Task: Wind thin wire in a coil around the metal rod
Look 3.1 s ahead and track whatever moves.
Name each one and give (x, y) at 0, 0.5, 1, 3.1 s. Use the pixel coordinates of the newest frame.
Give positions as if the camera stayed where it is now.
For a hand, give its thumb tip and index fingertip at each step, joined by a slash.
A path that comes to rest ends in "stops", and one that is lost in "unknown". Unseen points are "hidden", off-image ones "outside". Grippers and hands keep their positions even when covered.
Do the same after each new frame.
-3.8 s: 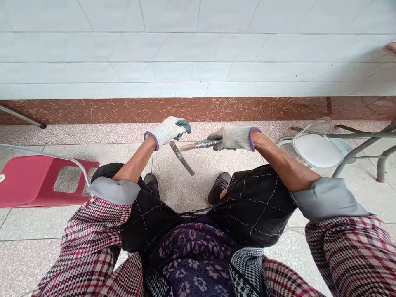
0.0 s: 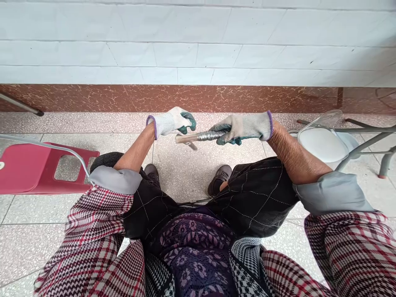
long metal rod with wire coil: (189, 142) (184, 137) (179, 131) (148, 108)
short stick wrapped with thin wire: (206, 136) (205, 108) hidden (238, 110)
left hand: (195, 127)/(194, 125) (192, 123)/(195, 121) (188, 112)/(188, 117) (161, 103)/(153, 107)
right hand: (214, 142)/(212, 136) (213, 119)/(209, 114) unknown

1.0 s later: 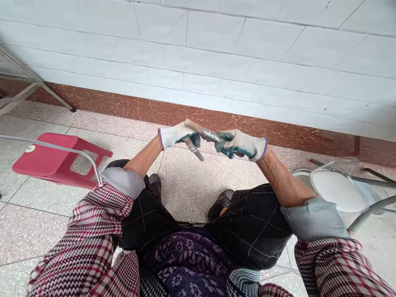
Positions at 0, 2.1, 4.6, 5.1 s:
long metal rod with wire coil: (193, 148) (170, 123) (194, 134) (196, 143)
short stick wrapped with thin wire: hidden (250, 139) (214, 164) (199, 156)
left hand: (204, 132)/(203, 137) (182, 121)/(175, 124) (196, 141)/(196, 142) (198, 144)/(197, 142)

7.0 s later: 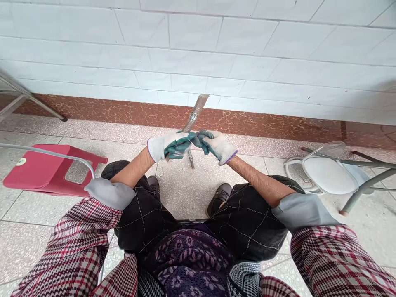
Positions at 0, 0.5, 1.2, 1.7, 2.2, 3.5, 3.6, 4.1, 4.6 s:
long metal rod with wire coil: (187, 128) (182, 128) (190, 137) (188, 147) (185, 138) (186, 123) (185, 129) (193, 133) (189, 143)
short stick wrapped with thin wire: (191, 158) (189, 157) (189, 158) (176, 165) (176, 167) (171, 180) (171, 180) (173, 174) (174, 181)
left hand: (197, 139)/(193, 148) (191, 140)/(193, 145) (182, 140)/(185, 138) (180, 145)/(183, 146) (178, 140)/(181, 139) (182, 131)/(184, 130) (180, 133)/(182, 133) (189, 137)/(189, 139) (182, 142)/(185, 144)

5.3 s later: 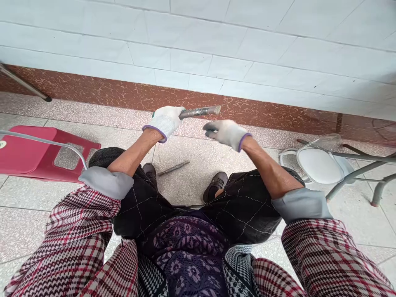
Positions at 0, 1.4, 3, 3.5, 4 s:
long metal rod with wire coil: (187, 113) (194, 105) (201, 129) (198, 124) (195, 119)
left hand: (180, 118)/(182, 118) (205, 133)/(214, 116) (191, 140)/(194, 139) (194, 142)/(195, 141) (199, 123)/(195, 130)

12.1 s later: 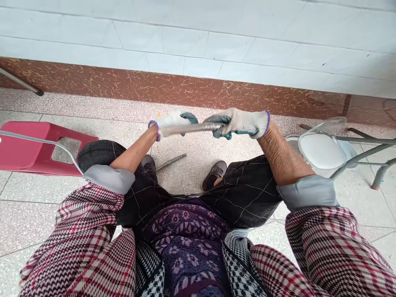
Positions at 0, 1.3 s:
short stick wrapped with thin wire: (171, 162) (171, 146)
left hand: (193, 127)/(194, 127) (193, 114)/(196, 116)

